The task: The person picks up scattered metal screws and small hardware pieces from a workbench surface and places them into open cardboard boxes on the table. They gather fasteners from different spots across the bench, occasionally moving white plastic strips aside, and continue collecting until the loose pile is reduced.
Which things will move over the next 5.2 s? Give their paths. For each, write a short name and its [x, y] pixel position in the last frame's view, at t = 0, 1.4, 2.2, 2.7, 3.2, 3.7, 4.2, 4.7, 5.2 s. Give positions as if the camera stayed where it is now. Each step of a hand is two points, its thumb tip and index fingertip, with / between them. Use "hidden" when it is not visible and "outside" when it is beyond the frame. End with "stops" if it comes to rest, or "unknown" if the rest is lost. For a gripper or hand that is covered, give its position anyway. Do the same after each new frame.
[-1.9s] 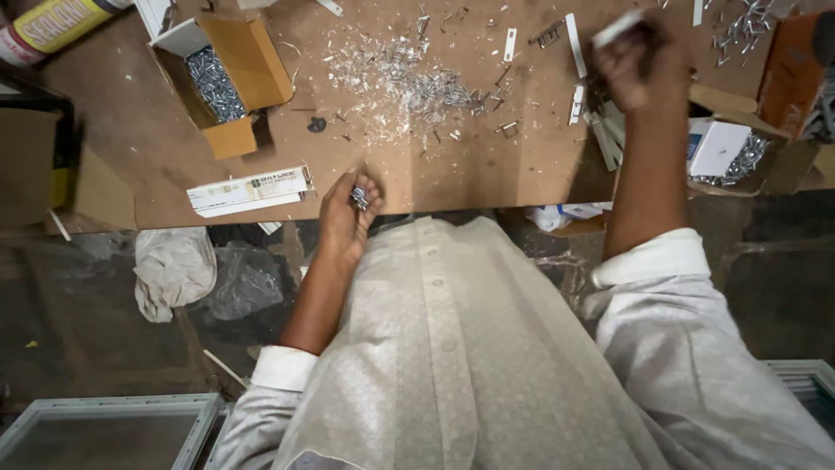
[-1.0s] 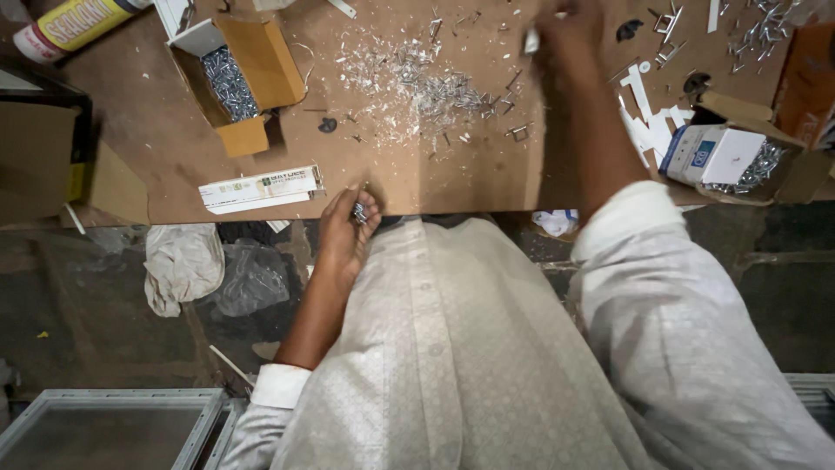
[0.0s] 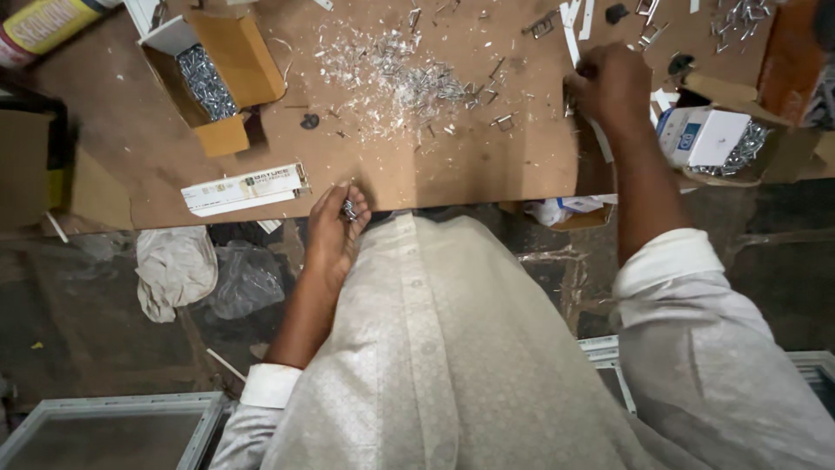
handful of metal screws: [348, 209] [350, 211] [348, 211] [366, 192] [240, 130] hidden hidden hidden hidden
left hand: [342, 185]/[352, 190] [342, 188]/[353, 192] [342, 188]/[352, 192] [350, 170]/[370, 166] [219, 109]/[230, 108] [188, 109]/[168, 86] [252, 178]/[245, 157] [292, 194]/[285, 177] [331, 188]/[329, 176]
right hand: [573, 77]/[582, 63] [506, 83]/[511, 80] [500, 84]/[503, 81] [415, 154]/[405, 147] [405, 169]/[406, 164] [479, 104]/[482, 92] [483, 108]/[485, 100] [469, 111]/[475, 102] [495, 98]/[496, 97]

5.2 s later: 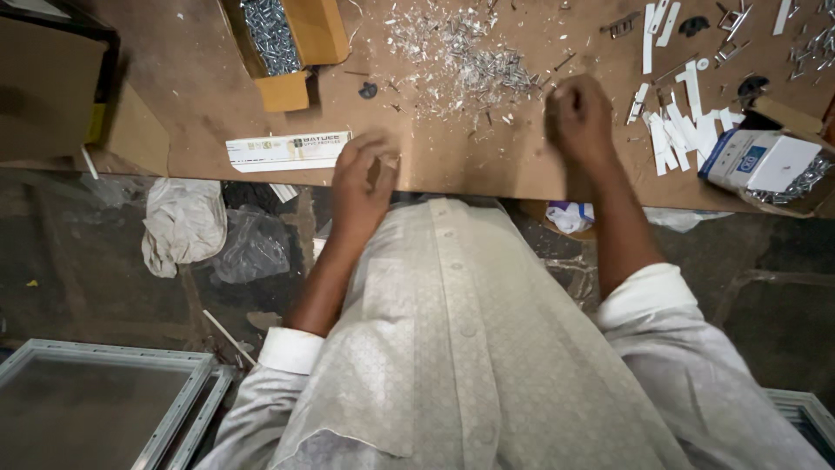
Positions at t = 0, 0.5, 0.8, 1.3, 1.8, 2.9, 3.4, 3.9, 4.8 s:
small bunch of metal screws: hidden hidden hidden [420, 169] [396, 188] [389, 185] [385, 189] [388, 184] [391, 183]
left hand: [390, 162]/[390, 149] [412, 170]/[411, 155] [430, 160]/[438, 152] [416, 145]/[426, 149] [393, 161]/[405, 159] [385, 164]/[397, 165] [379, 168]/[390, 167] [384, 165]/[395, 166] [390, 164]/[400, 162]
right hand: [561, 96]/[562, 94] [540, 99]/[548, 97] [537, 104]/[529, 111] [479, 142]/[484, 121] [536, 92]/[539, 86] [560, 60]/[554, 63] [546, 64]/[547, 64] [525, 93]/[535, 87] [526, 102]/[534, 96]

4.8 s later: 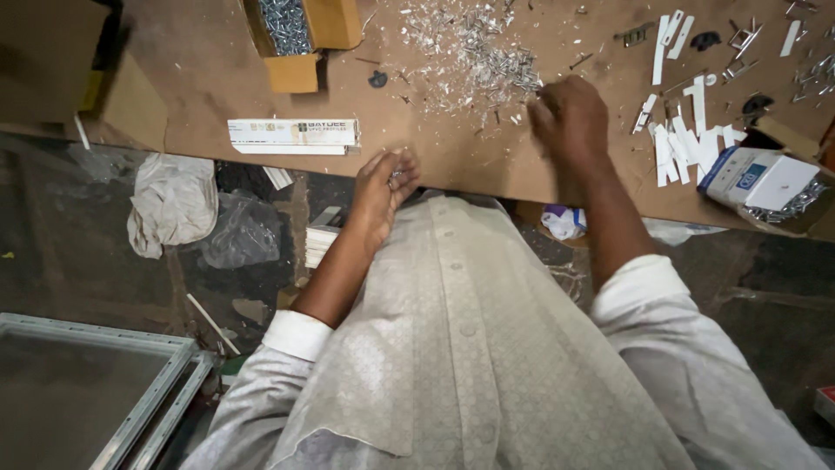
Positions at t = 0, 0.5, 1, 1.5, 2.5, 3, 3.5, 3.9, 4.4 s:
right hand: [535, 104]/[544, 98] [571, 82]/[565, 89] [539, 94]/[540, 82] [524, 108]/[523, 101] [563, 91]/[556, 98] [528, 96]/[544, 88] [557, 82]/[562, 91] [521, 95]/[527, 89] [534, 96]/[532, 77]

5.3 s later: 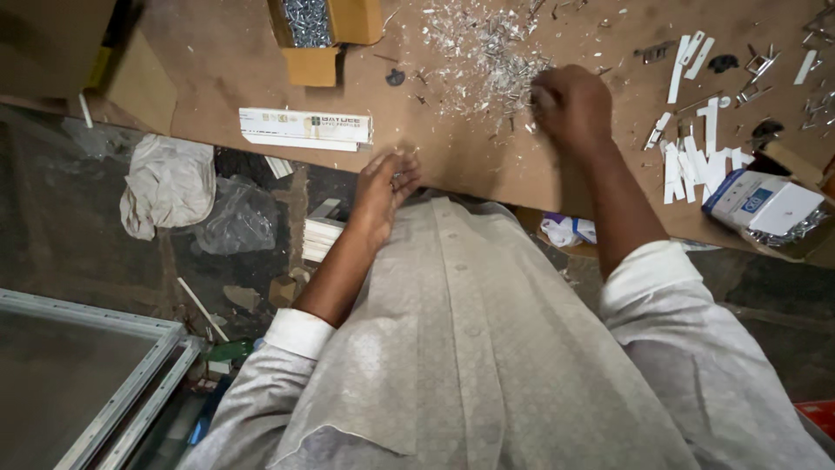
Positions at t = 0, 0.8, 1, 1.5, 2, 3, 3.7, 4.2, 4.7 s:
small bunch of metal screws: [395, 179] [395, 177] [392, 177] [401, 176] [366, 136] [261, 18] hidden hidden hidden
left hand: [398, 154]/[406, 154] [399, 153]/[406, 150] [394, 154]/[401, 149] [405, 152]/[415, 153] [387, 118]/[404, 123] [273, 25]/[268, 4] [294, 41]/[293, 25] [298, 49]/[299, 33] [303, 46]/[303, 32]
right hand: [535, 93]/[536, 86] [518, 103]/[518, 95] [518, 104]/[522, 101] [530, 106]/[533, 108] [380, 166]/[374, 137] [511, 84]/[517, 81] [519, 92]/[524, 80] [520, 84]/[530, 77] [585, 104]/[579, 102]

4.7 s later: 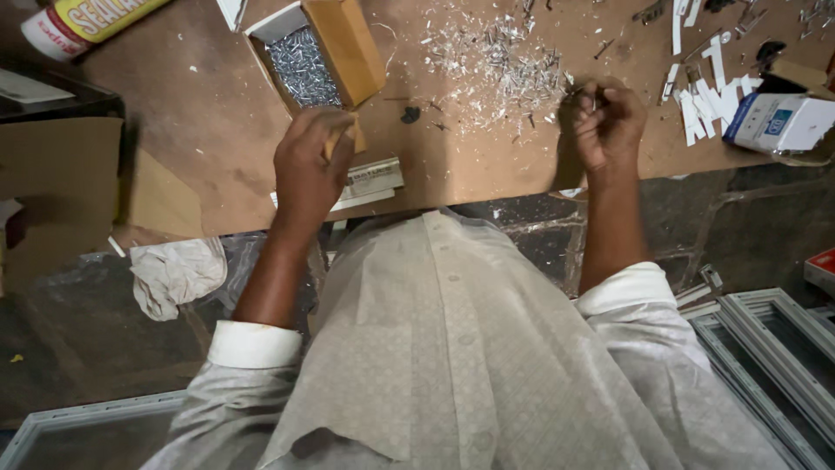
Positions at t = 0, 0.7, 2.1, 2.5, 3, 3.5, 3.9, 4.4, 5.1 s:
small bunch of metal screws: [595, 102] hidden hidden hidden [544, 112] [359, 118] hidden hidden hidden
left hand: [351, 130]/[348, 116] [350, 141]/[347, 128] [362, 141]/[359, 127] [367, 144]/[363, 131] [421, 135]/[429, 131] [343, 93]/[355, 101] [311, 84]/[308, 63] [323, 88]/[335, 95] [342, 191]/[329, 174]
right hand: [606, 83]/[600, 84] [547, 84]/[550, 77] [558, 65]/[560, 55] [578, 61]/[578, 54] [561, 99]/[554, 98] [542, 57]/[548, 60] [576, 53]/[585, 52] [428, 106]/[433, 103] [544, 17]/[533, 2]

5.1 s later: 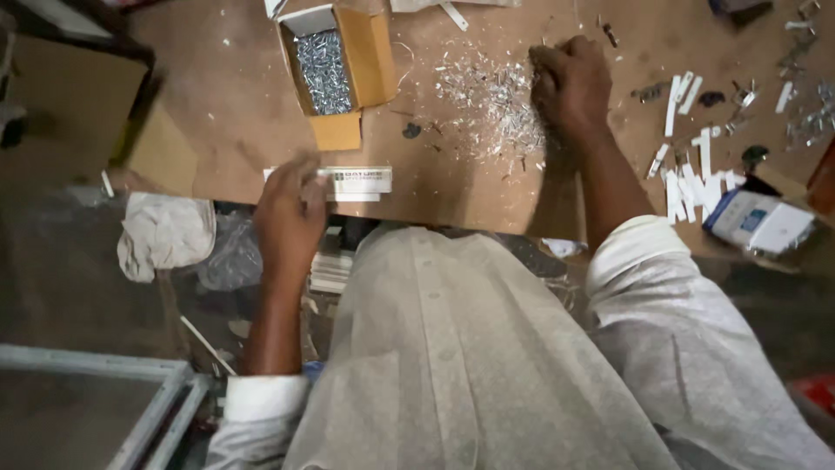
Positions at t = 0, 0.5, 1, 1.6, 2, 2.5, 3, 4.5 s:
left hand: [318, 179]/[311, 160] [342, 242]/[335, 231] [335, 264]/[324, 250] [317, 295]/[311, 291] [322, 314]/[315, 314] [328, 304]/[323, 303] stops
right hand: [546, 74]/[538, 59] [587, 52]/[589, 47] [652, 25]/[646, 23] [566, 88]/[577, 82] [529, 80]/[526, 70] [535, 69]/[535, 57] [519, 60]/[514, 59] [519, 77]/[526, 74]

